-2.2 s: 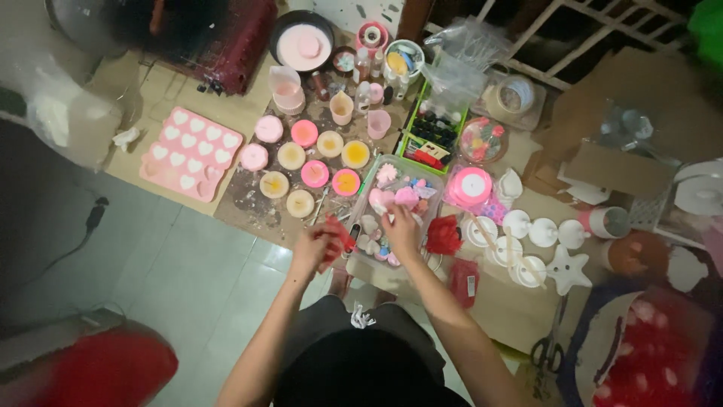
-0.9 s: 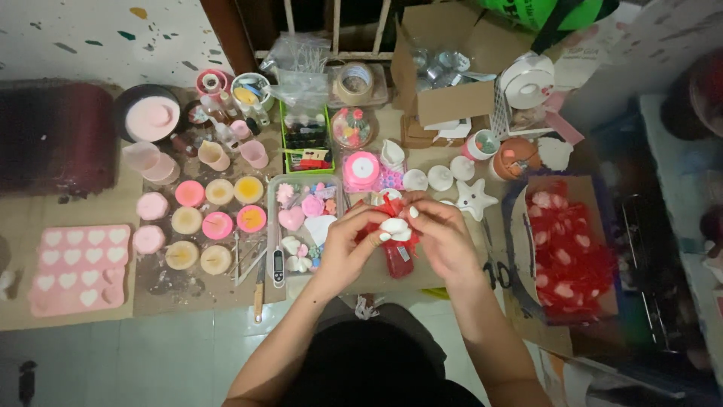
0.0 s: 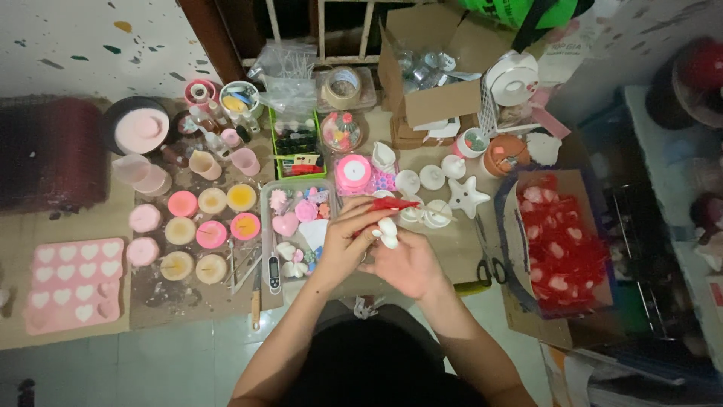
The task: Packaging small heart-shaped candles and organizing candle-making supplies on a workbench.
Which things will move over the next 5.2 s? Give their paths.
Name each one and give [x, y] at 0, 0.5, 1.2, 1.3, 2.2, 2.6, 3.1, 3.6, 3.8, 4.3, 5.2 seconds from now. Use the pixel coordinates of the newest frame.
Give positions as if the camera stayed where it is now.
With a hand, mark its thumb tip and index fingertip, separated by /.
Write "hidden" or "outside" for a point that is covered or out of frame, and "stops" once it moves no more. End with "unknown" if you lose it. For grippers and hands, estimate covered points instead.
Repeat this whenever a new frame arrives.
red organza drawstring bag: [390, 206] [378, 211] [387, 221] [388, 222] [390, 243] [389, 250] [392, 245] [401, 246] [403, 243] [405, 225] [394, 224]
small white heart candle: [387, 230] [387, 215] [440, 209] [441, 209] [409, 210] [399, 221] [400, 227] [406, 227] [407, 238] [403, 226] [396, 222]
left hand: [377, 229]/[389, 207] [379, 222]/[381, 213] [381, 222]/[382, 209] [381, 222]/[364, 188] [397, 238]/[389, 210] [381, 213]/[394, 213] [382, 206]/[399, 203] [387, 208]/[404, 198] [395, 217]/[403, 206] [378, 202]/[382, 190] [355, 196]/[367, 193]
right hand: [395, 226]/[377, 223] [421, 238]/[429, 228] [448, 217]/[453, 202] [453, 215]/[455, 197] [417, 221]/[421, 206] [411, 224]/[410, 215] [417, 224]/[416, 217] [421, 221]/[426, 216] [429, 215]/[433, 212] [437, 213]/[433, 204] [462, 207]/[462, 201]

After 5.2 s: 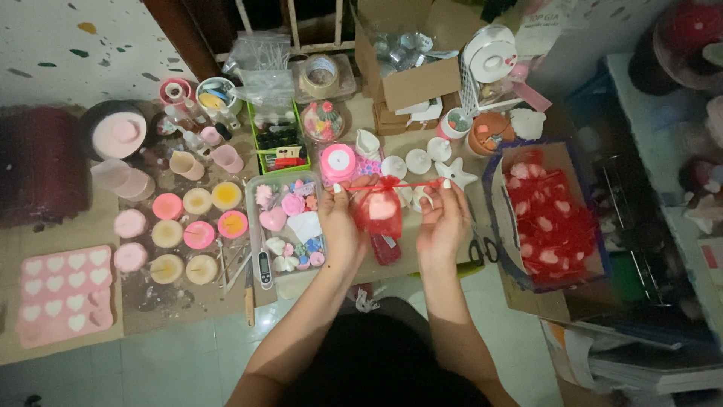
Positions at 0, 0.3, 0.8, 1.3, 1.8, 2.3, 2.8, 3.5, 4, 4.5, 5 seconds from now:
red organza drawstring bag: [380, 209] [378, 209] [381, 215] [382, 219] [383, 220] [382, 221] [381, 223] [379, 229] [378, 229] [370, 215] [376, 209]
small white heart candle: [382, 207] [378, 209] [381, 217] [383, 220] [382, 215] [381, 219] [381, 223] [378, 229] [377, 226] [369, 215] [376, 211]
left hand: [338, 184]/[350, 180] [335, 186]/[345, 185] [371, 197]/[376, 178] [373, 207]/[368, 176] [372, 201]/[381, 186] [369, 193]/[378, 193] [374, 198]/[375, 193] [373, 197]/[376, 196] [372, 198]/[377, 193] [342, 181]/[348, 182] [335, 180]/[344, 184]
right hand: [447, 186]/[446, 180] [422, 182]/[419, 177] [384, 199]/[381, 186] [385, 187]/[380, 185] [396, 203]/[389, 197] [393, 201]/[388, 197] [396, 196]/[393, 187] [393, 216]/[384, 208] [389, 209]/[384, 203] [411, 214]/[410, 208] [430, 224]/[432, 223]

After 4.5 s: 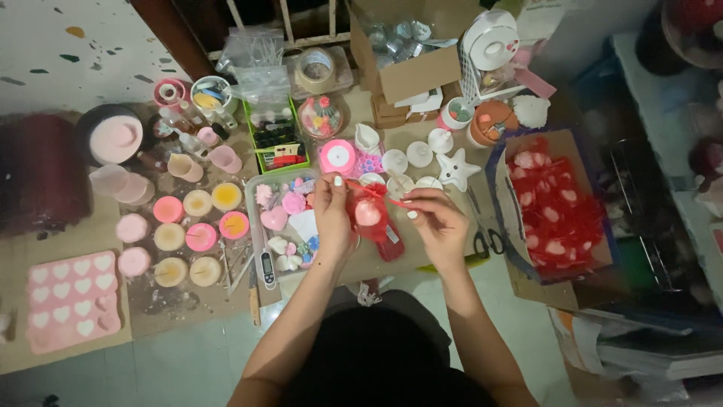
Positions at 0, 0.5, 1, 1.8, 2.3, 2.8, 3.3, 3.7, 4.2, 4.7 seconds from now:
red organza drawstring bag: [368, 213] [374, 207] [430, 232] hidden hidden hidden hidden hidden hidden hidden
small white heart candle: [367, 213] [374, 209] [429, 238] hidden hidden hidden hidden hidden hidden hidden
red organza drawstring bag: hidden hidden [340, 201] [340, 201] [332, 196] [321, 229] [231, 300] [223, 262] [276, 205] [323, 210]
small white heart candle: hidden hidden hidden hidden hidden hidden [272, 236] [274, 226] [306, 147] [340, 175]
left hand: [339, 179]/[346, 180] [331, 178]/[341, 182] [389, 195]/[391, 194] [277, 246]/[277, 244] [252, 291]/[253, 288] [321, 242]/[282, 206] [232, 294]/[230, 297] [216, 259]/[220, 255] [277, 201]/[272, 196] [325, 201]/[323, 191]
right hand: [410, 211]/[409, 205] [429, 220]/[432, 219] [447, 223]/[432, 217] [414, 203]/[411, 196] [342, 211]/[339, 210] [337, 219]/[333, 219] [283, 238]/[280, 228] [280, 230]/[281, 225] [320, 152]/[317, 126] [360, 177]/[346, 155]

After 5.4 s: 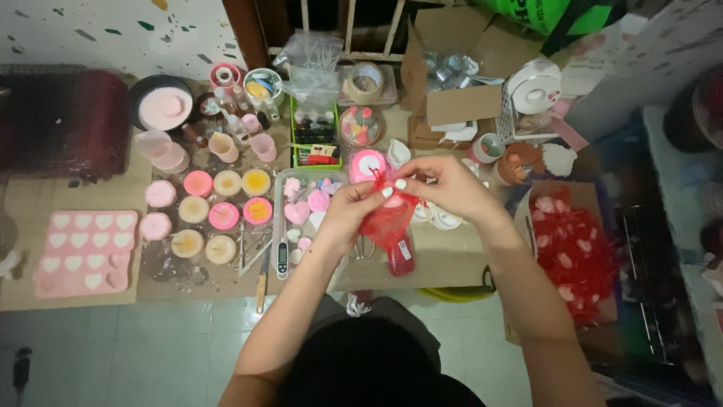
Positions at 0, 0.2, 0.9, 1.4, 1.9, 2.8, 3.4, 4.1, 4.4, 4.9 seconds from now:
red organza drawstring bag: [387, 214] [393, 210] [399, 202] [391, 203] [389, 208] [393, 214] [396, 218] [403, 232] [405, 231] [412, 231]
small white heart candle: [392, 199] [386, 207] [391, 208] [387, 203] [384, 207] [388, 212] [390, 215] [397, 228] [398, 231] hidden
left hand: [385, 195]/[393, 190] [384, 183]/[394, 182] [368, 177]/[378, 166] [351, 178]/[369, 173] [359, 182]/[370, 172] [385, 202]/[388, 173] [383, 190]/[389, 189] [398, 197]/[400, 205] [403, 200]/[405, 205] [406, 200]/[408, 203]
right hand: [402, 189]/[397, 180] [401, 202]/[394, 188] [428, 186]/[426, 178] [457, 190]/[455, 186] [440, 183]/[437, 182] [398, 195]/[395, 189] [407, 194]/[406, 190] [410, 219]/[407, 213] [415, 226]/[409, 222] [414, 233]/[416, 216]

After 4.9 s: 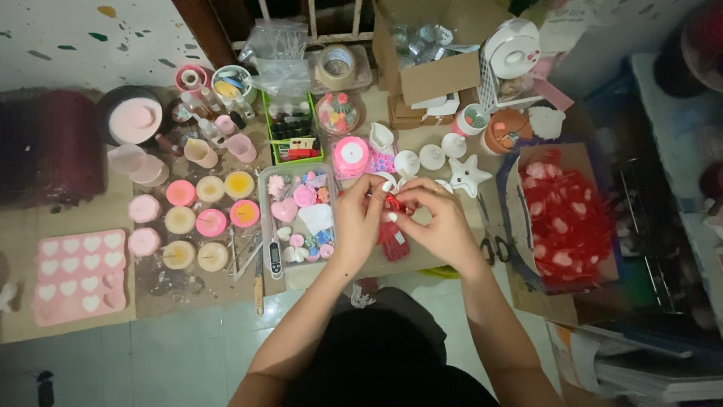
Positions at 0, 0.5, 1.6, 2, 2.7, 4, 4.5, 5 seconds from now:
red organza drawstring bag: [390, 219] [391, 221] [390, 224] [394, 223] [391, 217] [397, 198] [407, 198] [446, 191]
small white heart candle: hidden hidden hidden hidden [389, 214] [391, 203] [408, 202] [442, 193]
left hand: [385, 185]/[387, 188] [386, 187]/[389, 189] [385, 187]/[385, 187] [391, 191]/[391, 193] [381, 181]/[386, 186] [383, 186]/[399, 171] [404, 196]/[403, 180] [427, 204]/[430, 180]
right hand: [397, 218]/[397, 200] [403, 209]/[399, 199] [400, 212]/[399, 193] [400, 204]/[400, 199] [404, 207]/[401, 200] [443, 166]/[435, 165] [436, 191]/[429, 169] [473, 167]/[464, 162]

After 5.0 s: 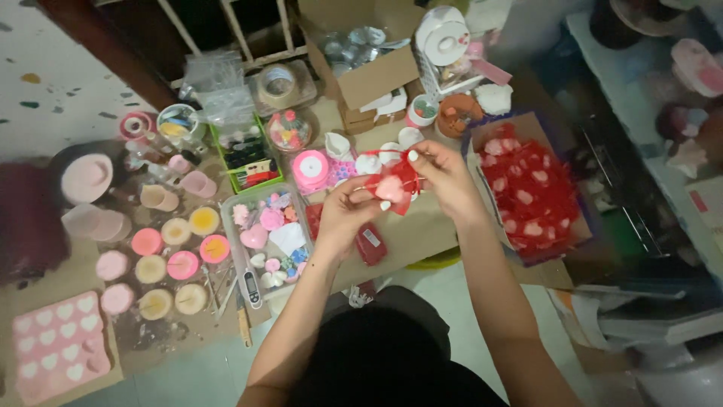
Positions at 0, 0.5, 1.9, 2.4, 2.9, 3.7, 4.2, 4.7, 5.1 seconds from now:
red organza drawstring bag: [394, 185] [467, 155] hidden hidden hidden hidden hidden hidden hidden
small white heart candle: [391, 189] [462, 157] hidden hidden hidden hidden hidden hidden hidden
red organza drawstring bag: [315, 219] [315, 219] [293, 218] [192, 313] [155, 316] [245, 244] [302, 242] [292, 225] [289, 224]
small white heart candle: hidden hidden hidden hidden hidden [291, 210] [310, 214] [310, 207] [304, 204]
left hand: [379, 203]/[377, 179] [399, 202]/[400, 186] [226, 325]/[222, 321] [201, 314]/[196, 312] [166, 313]/[161, 312] [241, 254]/[252, 233] [312, 227]/[312, 219] [312, 221]/[303, 211] [305, 215]/[295, 215]
right hand: [414, 157]/[405, 155] [490, 146]/[487, 142] [305, 223]/[301, 221] [250, 268]/[239, 257] [241, 256]/[239, 238] [312, 220]/[282, 199] [322, 228]/[306, 198] [325, 207]/[328, 198] [323, 214]/[324, 209]

